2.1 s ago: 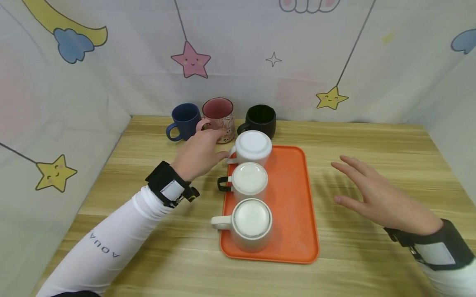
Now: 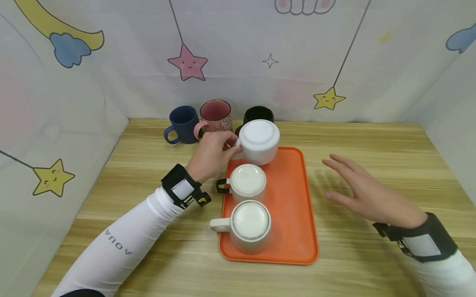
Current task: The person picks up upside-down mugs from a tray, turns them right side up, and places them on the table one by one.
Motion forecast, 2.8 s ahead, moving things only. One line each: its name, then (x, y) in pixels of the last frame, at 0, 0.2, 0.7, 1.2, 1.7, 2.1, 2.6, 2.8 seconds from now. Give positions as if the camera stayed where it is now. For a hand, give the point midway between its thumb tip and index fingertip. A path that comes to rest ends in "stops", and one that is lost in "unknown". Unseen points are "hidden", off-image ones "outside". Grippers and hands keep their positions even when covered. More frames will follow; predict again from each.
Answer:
smooth white mug: (259, 142) (263, 134) (276, 104) (285, 83) (286, 81) (288, 82) (292, 81) (294, 84)
left hand: (237, 148) (241, 140) (250, 119) (261, 108) (267, 109) (268, 109) (264, 111) (251, 107)
right hand: (318, 177) (315, 171) (304, 145) (282, 124) (280, 115) (281, 113) (288, 111) (294, 111)

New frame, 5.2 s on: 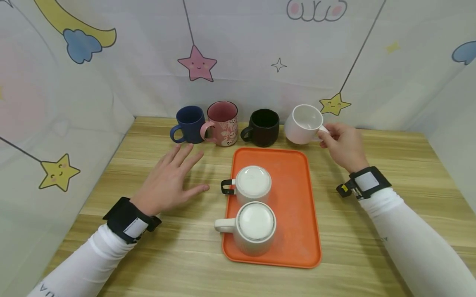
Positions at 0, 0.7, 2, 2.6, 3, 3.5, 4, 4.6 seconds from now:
left hand: (202, 170) (202, 172) (204, 172) (206, 170) (210, 170) (217, 171) (230, 175) (233, 187)
right hand: (313, 131) (309, 135) (310, 133) (322, 133) (325, 143) (325, 166) (323, 183) (321, 186)

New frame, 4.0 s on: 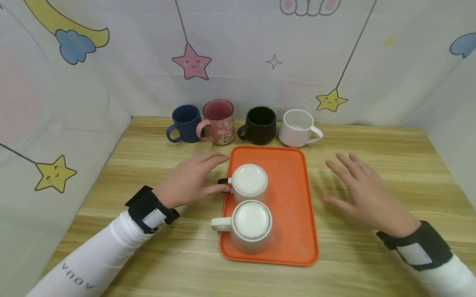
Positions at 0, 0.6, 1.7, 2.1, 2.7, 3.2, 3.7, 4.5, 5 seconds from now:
ribbed white mug with black handle: (249, 183) (250, 183) (257, 169) (266, 147) (281, 121) (282, 113) (286, 113) (314, 109) (343, 110)
left hand: (226, 174) (229, 186) (234, 172) (238, 155) (251, 136) (254, 132) (258, 134) (246, 133) (230, 144)
right hand: (320, 180) (318, 183) (308, 181) (298, 171) (268, 147) (267, 136) (273, 137) (299, 137) (326, 137)

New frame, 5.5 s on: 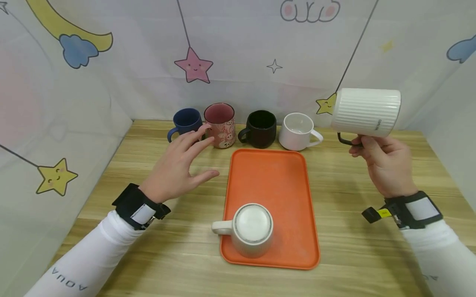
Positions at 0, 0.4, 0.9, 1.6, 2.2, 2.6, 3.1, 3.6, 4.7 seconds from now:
ribbed white mug with black handle: (365, 112) (366, 112) (362, 112) (347, 121) (338, 128) (334, 132) stops
left hand: (212, 156) (206, 163) (204, 166) unknown
right hand: (353, 137) (365, 134) (367, 132) (359, 134) (349, 136) (345, 139) (345, 140) (345, 142) (353, 136)

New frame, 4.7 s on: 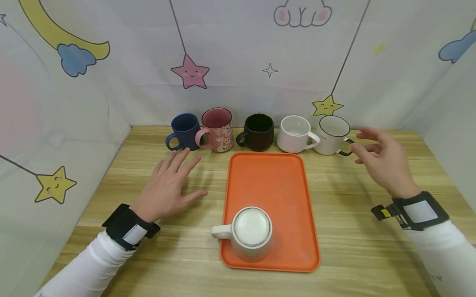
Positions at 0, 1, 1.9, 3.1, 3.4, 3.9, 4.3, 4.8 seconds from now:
tall ribbed cream mug: (251, 234) (251, 234) (251, 232) (253, 175) (258, 150) (268, 131) (267, 127) (272, 127)
left hand: (200, 175) (222, 206) (228, 231) (225, 181) (231, 163) (244, 147) (247, 148) (254, 150)
right hand: (349, 137) (317, 175) (305, 195) (297, 189) (283, 181) (260, 159) (261, 153) (273, 153)

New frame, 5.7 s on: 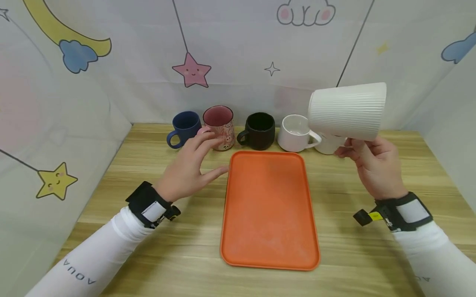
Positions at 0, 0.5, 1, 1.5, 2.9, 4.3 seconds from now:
tall ribbed cream mug: (347, 112) (388, 102) (402, 101) (401, 110) (373, 131) (372, 133)
left hand: (220, 156) (199, 160) (193, 165) (193, 169) (194, 174) (194, 173)
right hand: (342, 139) (384, 127) (401, 125) (398, 132) (383, 142) (381, 144)

